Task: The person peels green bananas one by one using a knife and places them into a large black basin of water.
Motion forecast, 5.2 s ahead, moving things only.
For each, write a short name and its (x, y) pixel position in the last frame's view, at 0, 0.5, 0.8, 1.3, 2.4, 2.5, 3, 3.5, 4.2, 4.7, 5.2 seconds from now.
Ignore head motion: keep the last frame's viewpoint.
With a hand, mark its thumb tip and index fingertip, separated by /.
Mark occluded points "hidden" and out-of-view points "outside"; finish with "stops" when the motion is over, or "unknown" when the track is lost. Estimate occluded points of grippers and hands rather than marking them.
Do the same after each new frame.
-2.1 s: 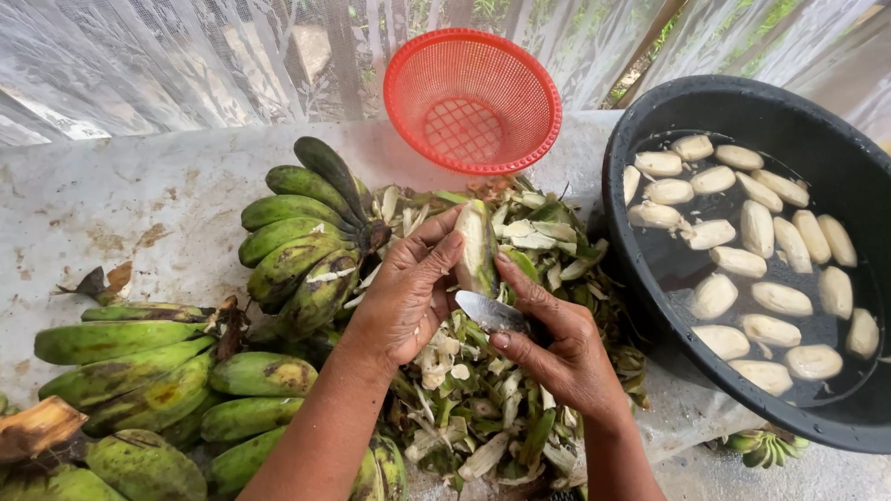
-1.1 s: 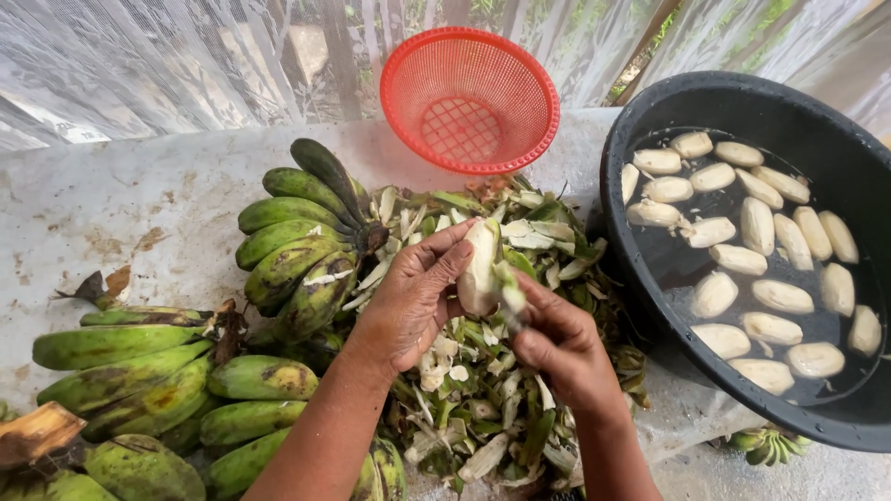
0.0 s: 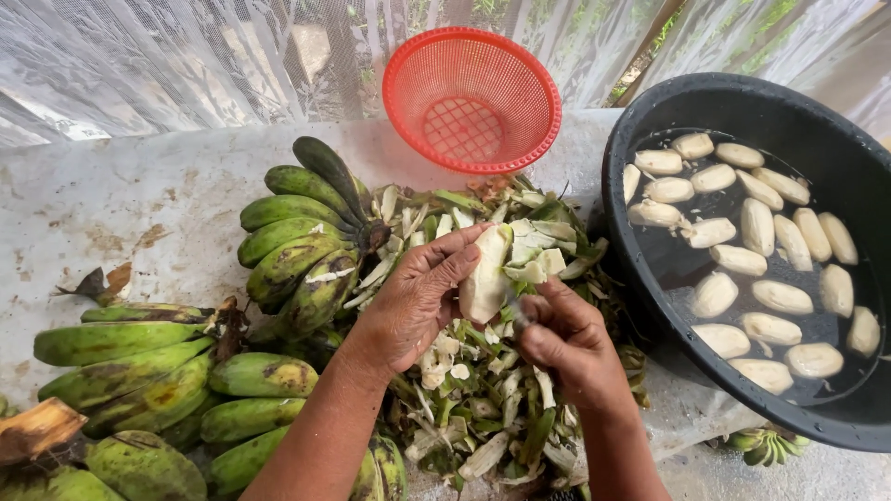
knife: (526, 312) (542, 278) (561, 331) (486, 316) (569, 306) (554, 314) (530, 267) (524, 261) (451, 317) (493, 278) (522, 253)
pale, mostly peeled banana: (486, 274) (499, 309) (478, 258) (467, 248) (462, 257) (461, 257) (473, 266) (471, 264) (463, 259) stops
left hand: (467, 250)/(498, 230) (487, 275)/(521, 265) (455, 236)/(491, 218) (444, 234)/(473, 215) (439, 221)/(482, 221) (444, 228)/(477, 223) (464, 244)/(484, 233) (462, 243)/(482, 234) (446, 228)/(478, 223) (453, 240)/(470, 218) (446, 232)/(474, 218)
right hand: (532, 328)/(527, 283) (550, 281)/(544, 245) (579, 284)/(528, 255) (477, 341)/(497, 257) (568, 278)/(530, 247) (553, 283)/(520, 268) (533, 272)/(527, 280) (529, 269)/(525, 280) (470, 324)/(469, 327) (499, 291)/(501, 285) (526, 258)/(526, 258)

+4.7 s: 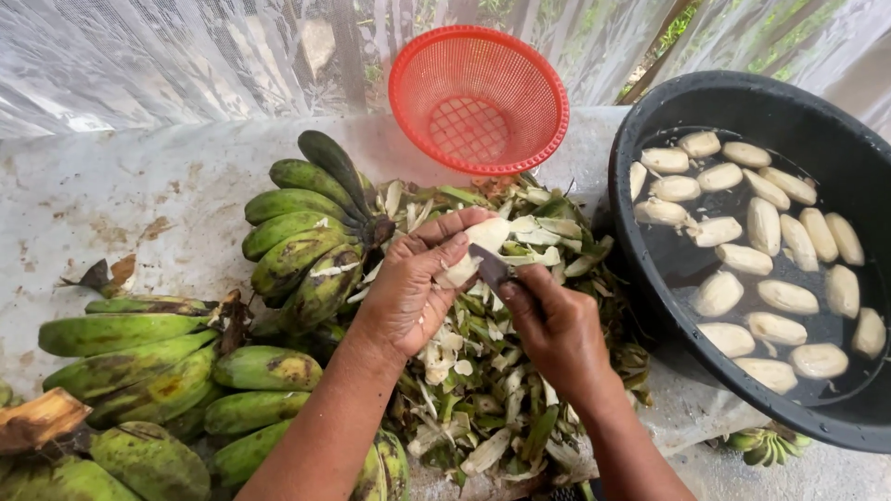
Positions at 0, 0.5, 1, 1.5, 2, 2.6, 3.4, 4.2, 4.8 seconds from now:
knife: (501, 276) (530, 251) (477, 298) (520, 254) (526, 241) (517, 249) (509, 255) (521, 251) (515, 267)
pale, mostly peeled banana: (473, 248) (472, 253) (468, 248) (474, 252) (471, 252) (467, 253) (469, 255) (472, 266) (474, 253)
left hand: (462, 236)/(479, 215) (455, 229)/(483, 215) (443, 220)/(485, 214) (452, 235)/(477, 206) (442, 222)/(481, 211) (456, 227)/(474, 202) (463, 234)/(473, 211) (467, 248)/(477, 209) (469, 232)/(487, 210)
right hand: (507, 289)/(508, 283) (534, 256)/(534, 256) (488, 307)/(491, 306) (522, 268)/(521, 271) (531, 256)/(536, 266) (520, 270)/(517, 277) (516, 271)/(519, 266) (525, 266)/(530, 264) (515, 289)/(512, 296)

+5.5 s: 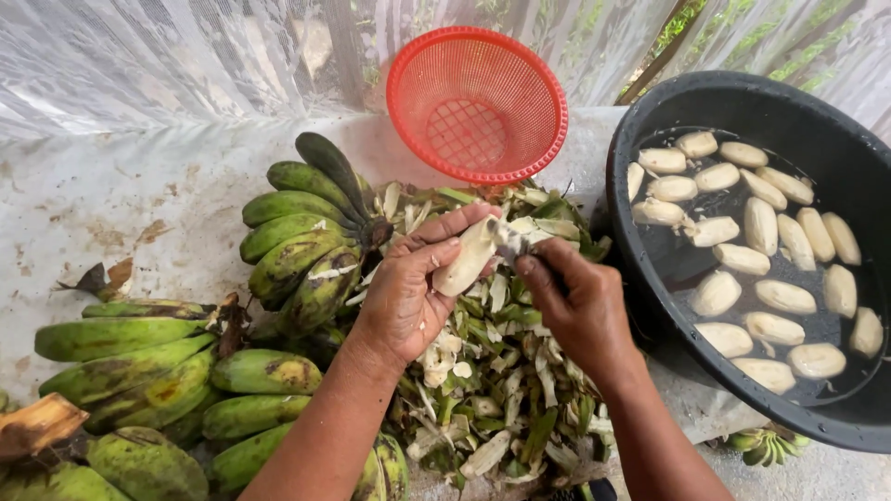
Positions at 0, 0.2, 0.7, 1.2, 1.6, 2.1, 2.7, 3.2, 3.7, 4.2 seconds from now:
knife: (518, 246) (469, 300) (476, 291) (563, 291) (507, 252) (474, 293) (508, 262) (504, 259) (509, 251) (504, 263)
left hand: (452, 244)/(480, 210) (454, 242)/(480, 206) (453, 238)/(475, 205) (456, 220)/(477, 203) (453, 226)/(482, 213) (441, 220)/(472, 207) (456, 234)/(477, 212) (450, 233)/(468, 207) (441, 225)/(469, 198) (456, 239)/(468, 200)
right hand: (524, 265)/(527, 264) (482, 305)/(486, 302) (491, 299)/(494, 304) (562, 262)/(541, 276) (515, 266)/(517, 267) (485, 298)/(494, 297) (509, 277)/(510, 270) (508, 280)/(509, 281) (512, 267)/(514, 277) (504, 287)/(505, 282)

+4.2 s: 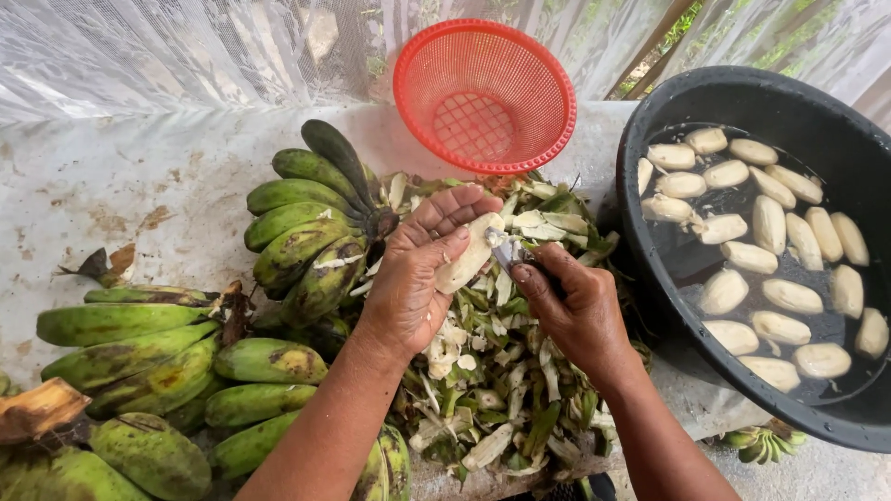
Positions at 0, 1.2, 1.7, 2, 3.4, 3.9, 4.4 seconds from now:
knife: (512, 256) (463, 303) (483, 266) (472, 275) (485, 265) (500, 253) (523, 237)
pale, mostly peeled banana: (469, 252) (469, 242) (454, 237) (453, 242) (461, 245) (467, 250) (469, 249)
left hand: (465, 231)/(478, 191) (458, 224)/(465, 185) (435, 217)/(453, 190) (432, 222)/(445, 198) (449, 217)/(475, 195) (454, 222)/(479, 198) (451, 211)/(487, 210)
right hand: (511, 281)/(512, 276) (477, 310)/(482, 309) (493, 285)/(499, 268) (478, 291)/(484, 269) (494, 282)/(506, 281) (509, 272)/(511, 275) (531, 253)/(533, 257)

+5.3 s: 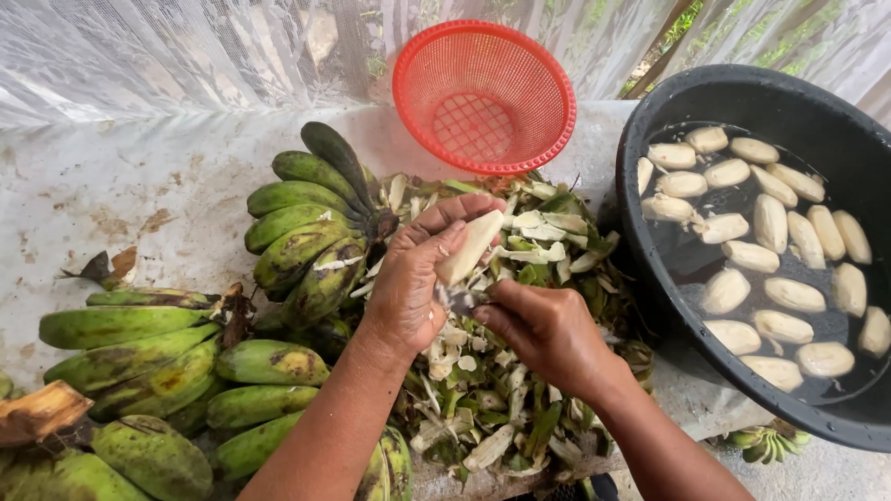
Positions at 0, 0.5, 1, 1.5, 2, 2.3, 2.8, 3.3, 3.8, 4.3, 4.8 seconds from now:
knife: (469, 299) (507, 259) (465, 304) (576, 283) (720, 296) (721, 286) (718, 284) (483, 292) (475, 344) (451, 387) (511, 356)
pale, mostly peeled banana: (469, 248) (465, 248) (473, 251) (534, 271) hidden hidden hidden hidden hidden hidden hidden
bunch of green bananas: (278, 406) (278, 406) (278, 406) (278, 406) (278, 406) (278, 406) (278, 406) (278, 406) (278, 406) (305, 433) (307, 420)
left hand: (461, 225)/(482, 201) (452, 231)/(478, 196) (464, 237)/(484, 202) (523, 292)/(526, 221) (424, 209)/(427, 202) (338, 200)/(346, 181) (320, 400)/(271, 327) (336, 304)/(328, 259) (275, 459)/(246, 378) outside/(405, 471) (257, 386)/(254, 326)
right hand: (488, 300)/(493, 306) (515, 273)/(518, 274) (478, 311)/(482, 318) (556, 264)/(556, 245) (766, 248)/(757, 234) (759, 256)/(751, 223) (748, 261)/(710, 228) (461, 339)/(449, 298) (462, 378)/(438, 375) (451, 429)/(424, 402) (474, 401)/(458, 346)

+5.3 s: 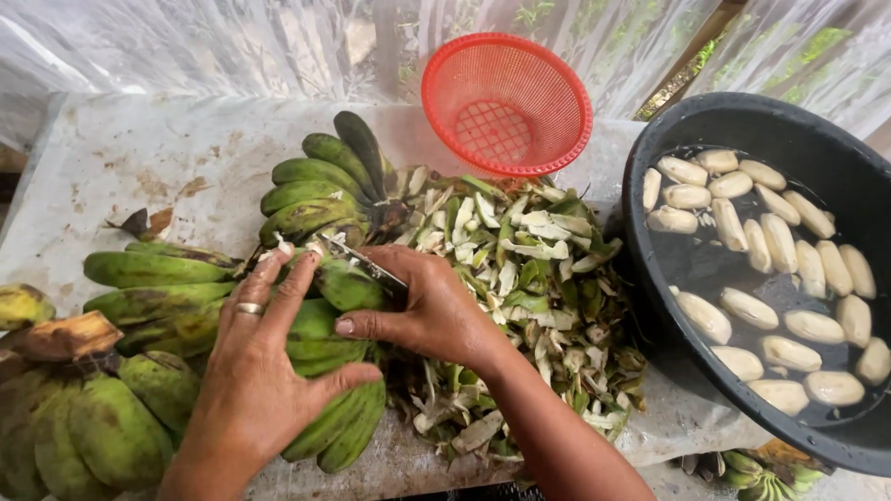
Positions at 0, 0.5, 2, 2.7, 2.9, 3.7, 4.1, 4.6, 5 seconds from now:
knife: (370, 266) (569, 235) (546, 241) (542, 272) (546, 267) (566, 291) (486, 245) (483, 244) (509, 253)
bunch of green bananas: (323, 355) (287, 361) (280, 344) stops
single green banana: (351, 285) (516, 221) (505, 219) (510, 230) (516, 238) (458, 202) (470, 201) (467, 203) (474, 211)
left hand: (367, 371)/(306, 261) (299, 369)/(258, 313) (518, 270)/(514, 200) (490, 245)/(508, 202) (505, 259)/(525, 212) (451, 194)/(455, 177) (450, 196)/(474, 197) (451, 198)/(464, 187) (480, 218)/(474, 188)
right hand: (342, 331)/(349, 257) (536, 224)/(534, 210) (556, 256)/(540, 246) (536, 237)/(534, 251) (565, 226)/(547, 241) (548, 256)/(599, 198) (477, 270)/(512, 196) (477, 265)/(505, 198) (512, 244)/(512, 206)

